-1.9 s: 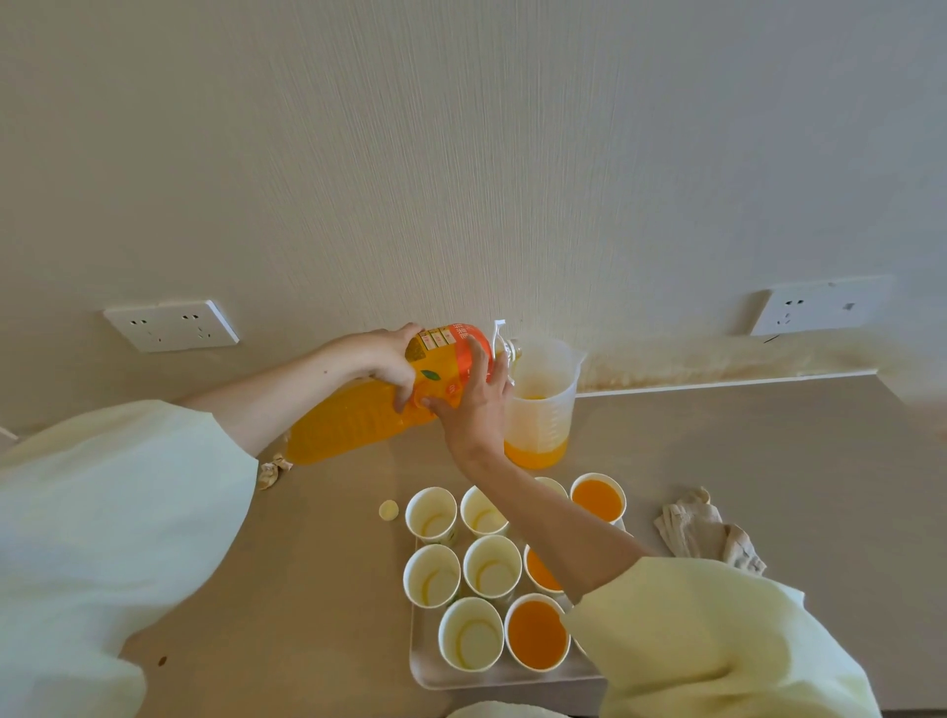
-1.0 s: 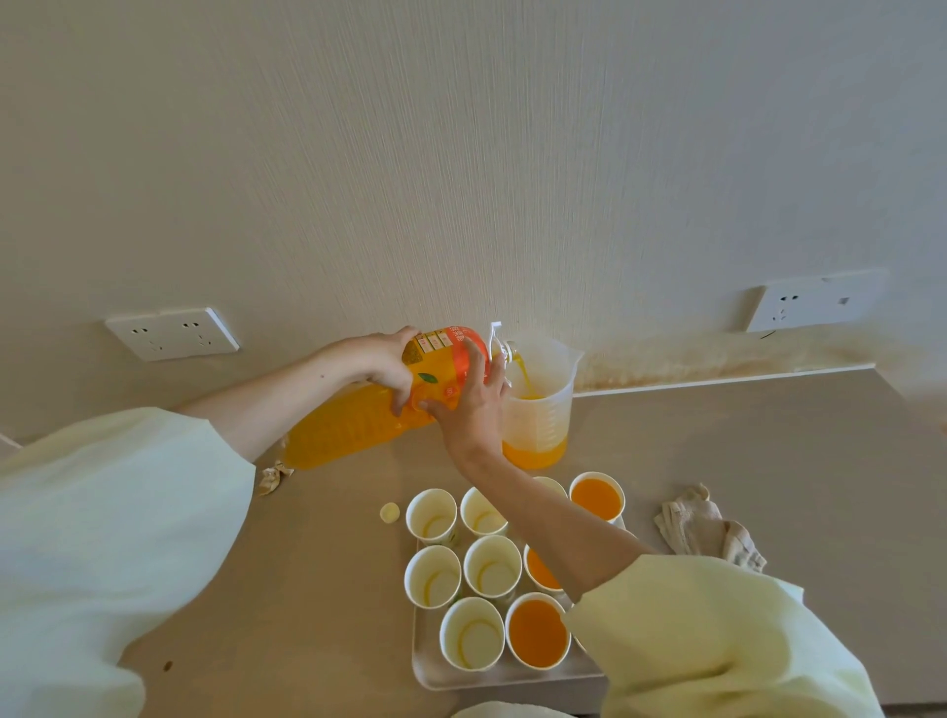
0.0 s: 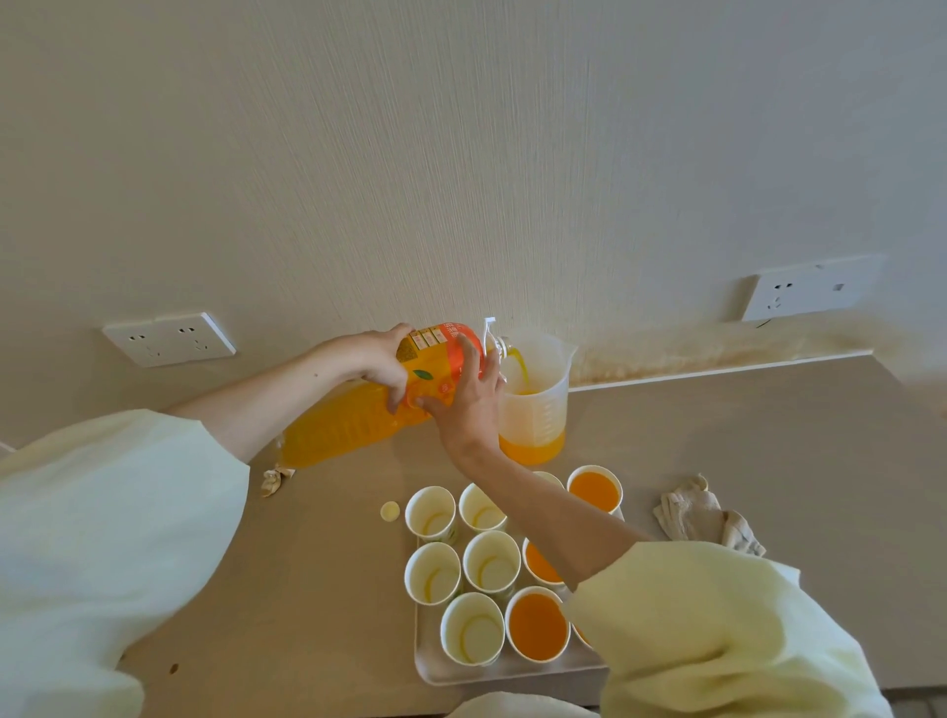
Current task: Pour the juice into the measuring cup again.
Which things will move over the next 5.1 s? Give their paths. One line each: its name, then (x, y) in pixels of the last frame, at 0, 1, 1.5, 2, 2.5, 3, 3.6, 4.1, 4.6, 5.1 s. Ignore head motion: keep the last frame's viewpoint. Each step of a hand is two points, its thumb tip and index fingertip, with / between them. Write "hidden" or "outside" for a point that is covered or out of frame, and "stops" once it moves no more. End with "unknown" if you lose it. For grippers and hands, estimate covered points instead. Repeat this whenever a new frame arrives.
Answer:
large orange juice bottle: (388, 395) (385, 396) (387, 397) (389, 398) (389, 397) (394, 399) (417, 406) (381, 375) (375, 393) (380, 396)
left hand: (397, 414)/(406, 325) (395, 416)/(405, 328) (396, 416)/(406, 328) (398, 419)/(408, 328) (399, 417)/(407, 328) (405, 420)/(412, 330) (432, 419)/(417, 338) (402, 402)/(356, 354) (398, 415)/(364, 378) (399, 420)/(368, 383)
right hand: (417, 395)/(459, 332) (415, 397)/(457, 332) (416, 398)/(458, 334) (416, 399)/(460, 335) (417, 400)/(461, 335) (424, 399)/(465, 336) (445, 395)/(465, 323) (395, 371)/(451, 309) (387, 398)/(393, 358) (404, 410)/(409, 374)

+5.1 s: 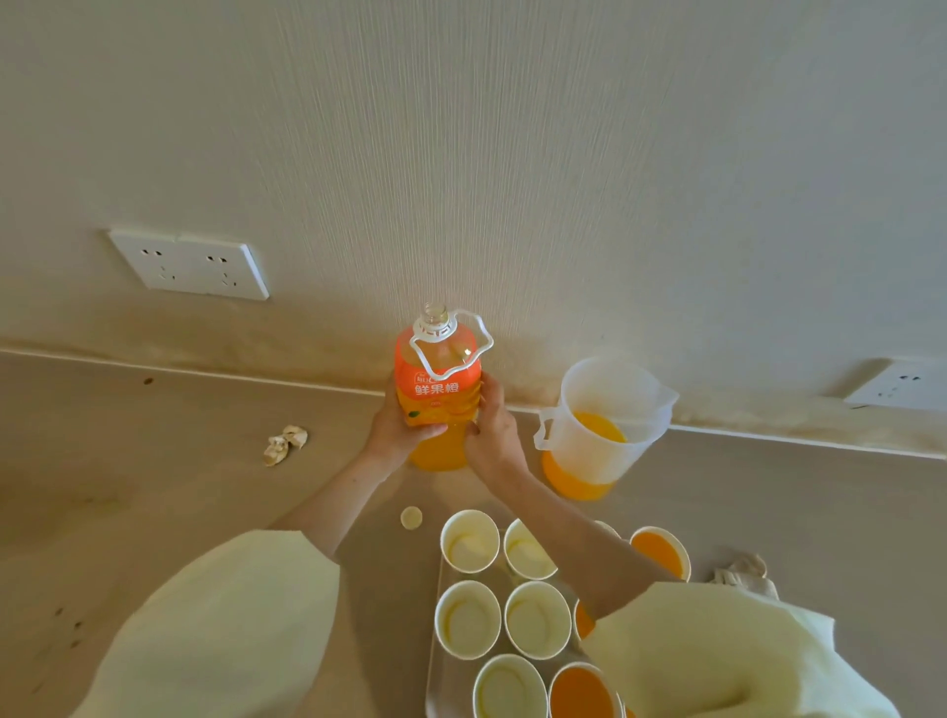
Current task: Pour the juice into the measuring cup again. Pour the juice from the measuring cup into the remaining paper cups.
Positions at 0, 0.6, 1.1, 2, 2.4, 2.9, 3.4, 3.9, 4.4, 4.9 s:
large orange juice bottle: (440, 397) (439, 397) (440, 399) (441, 397) (443, 399) (443, 397) (443, 395) (455, 381) stops
white bottle cap: (411, 518) (411, 518) (411, 497) (428, 305) (446, 309) (442, 309) stops
left hand: (454, 428)/(418, 371) (407, 507)/(408, 474) (408, 499)/(410, 483) (433, 324)/(416, 319) (457, 305)/(422, 320) (461, 306)/(446, 301) (436, 314)/(470, 295) (569, 318)/(566, 316) (571, 394)/(559, 416) (579, 406)/(572, 437)
right hand: (467, 421)/(477, 377) (470, 426)/(477, 384) (450, 416)/(486, 365) (418, 382)/(444, 335) (417, 371)/(440, 332) (414, 370)/(441, 334) (414, 376)/(438, 337) (573, 345)/(566, 337) (626, 471)/(665, 419) (598, 476)/(646, 409)

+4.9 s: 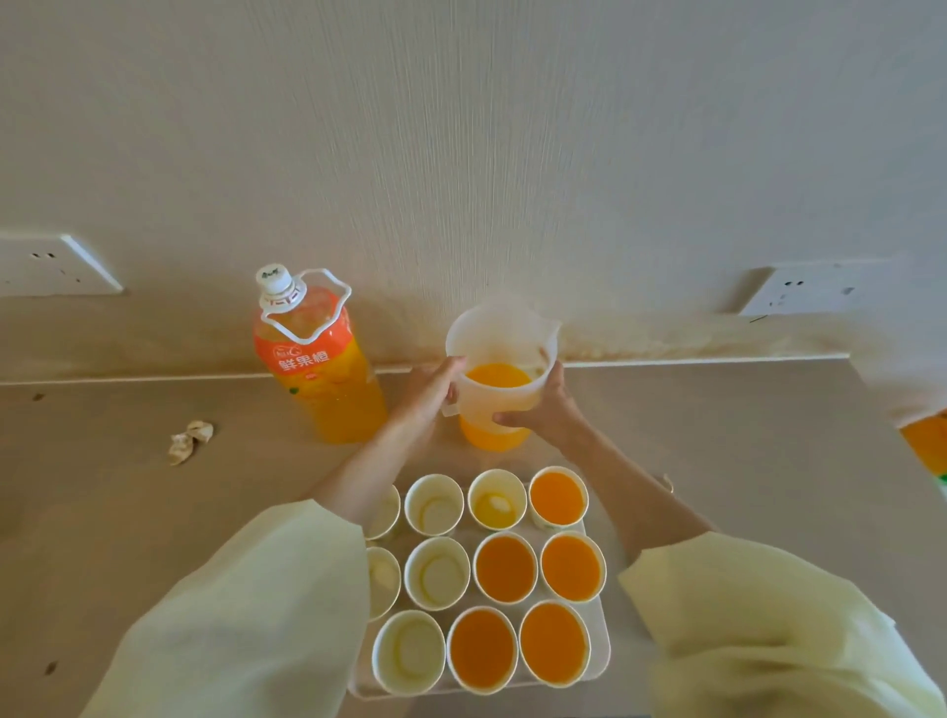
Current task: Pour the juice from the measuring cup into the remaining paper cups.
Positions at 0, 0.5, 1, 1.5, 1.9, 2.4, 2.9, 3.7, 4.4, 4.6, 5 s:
translucent plastic measuring cup: (500, 376) (495, 352) (350, 500) (355, 595) (367, 587) (376, 582) (379, 588) (386, 583) (384, 586) (383, 592) (378, 596)
left hand: (464, 358)/(454, 391) (457, 306)/(424, 348) (341, 332)/(266, 378) (356, 427)/(281, 461) (392, 446)/(307, 465) (402, 455)/(321, 478) (415, 459)/(340, 476) (427, 453)/(352, 465) (434, 460)/(352, 460) stops
right hand: (493, 425)/(541, 351) (486, 381)/(532, 301) (348, 454)/(437, 364) (342, 544)/(446, 458) (347, 552)/(437, 479) (357, 561)/(437, 495) (369, 561)/(436, 503) (374, 555)/(437, 501) (374, 558)/(435, 503) stops

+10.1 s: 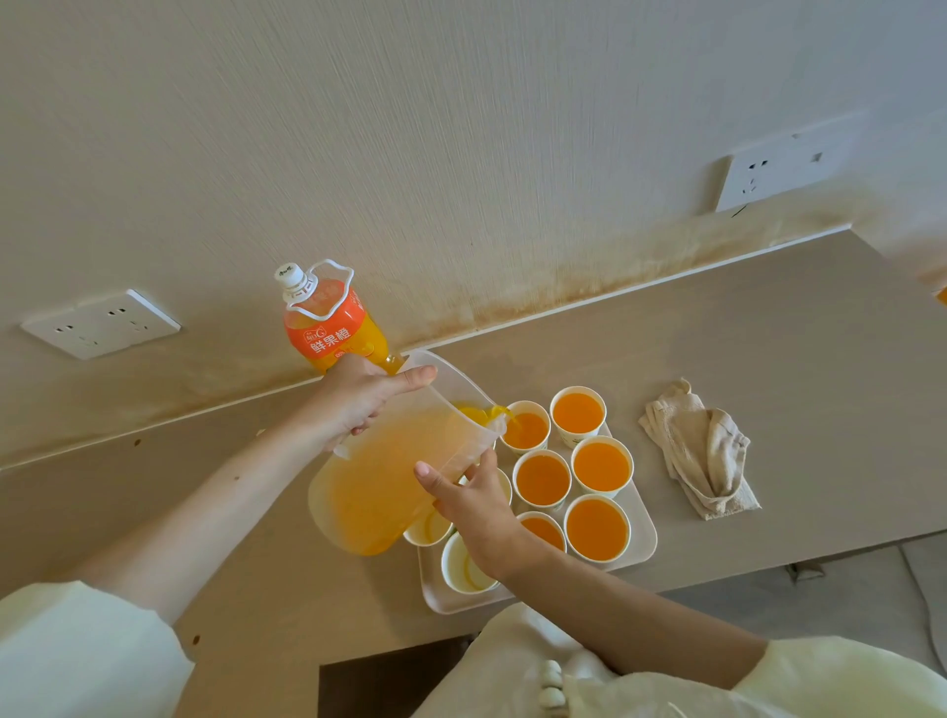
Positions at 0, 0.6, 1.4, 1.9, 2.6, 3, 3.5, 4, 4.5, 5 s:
translucent plastic measuring cup: (401, 453) (402, 451) (400, 452) (399, 452) (399, 454) (403, 452) (408, 443) (363, 481) (357, 495) (356, 498)
left hand: (440, 370)/(375, 387) (441, 368)/(380, 386) (437, 368)/(375, 386) (436, 366)/(373, 387) (439, 370)/(374, 387) (437, 366)/(375, 390) (415, 360)/(358, 396) (373, 390)/(307, 436) (372, 404)/(314, 449) (378, 406)/(320, 449)
right hand: (411, 467)/(453, 429) (412, 467)/(453, 429) (409, 467)/(450, 430) (409, 467)/(448, 430) (407, 470)/(447, 429) (411, 467)/(455, 424) (411, 462)/(472, 409) (362, 505)/(409, 446) (360, 513)/(406, 460) (363, 510)/(405, 466)

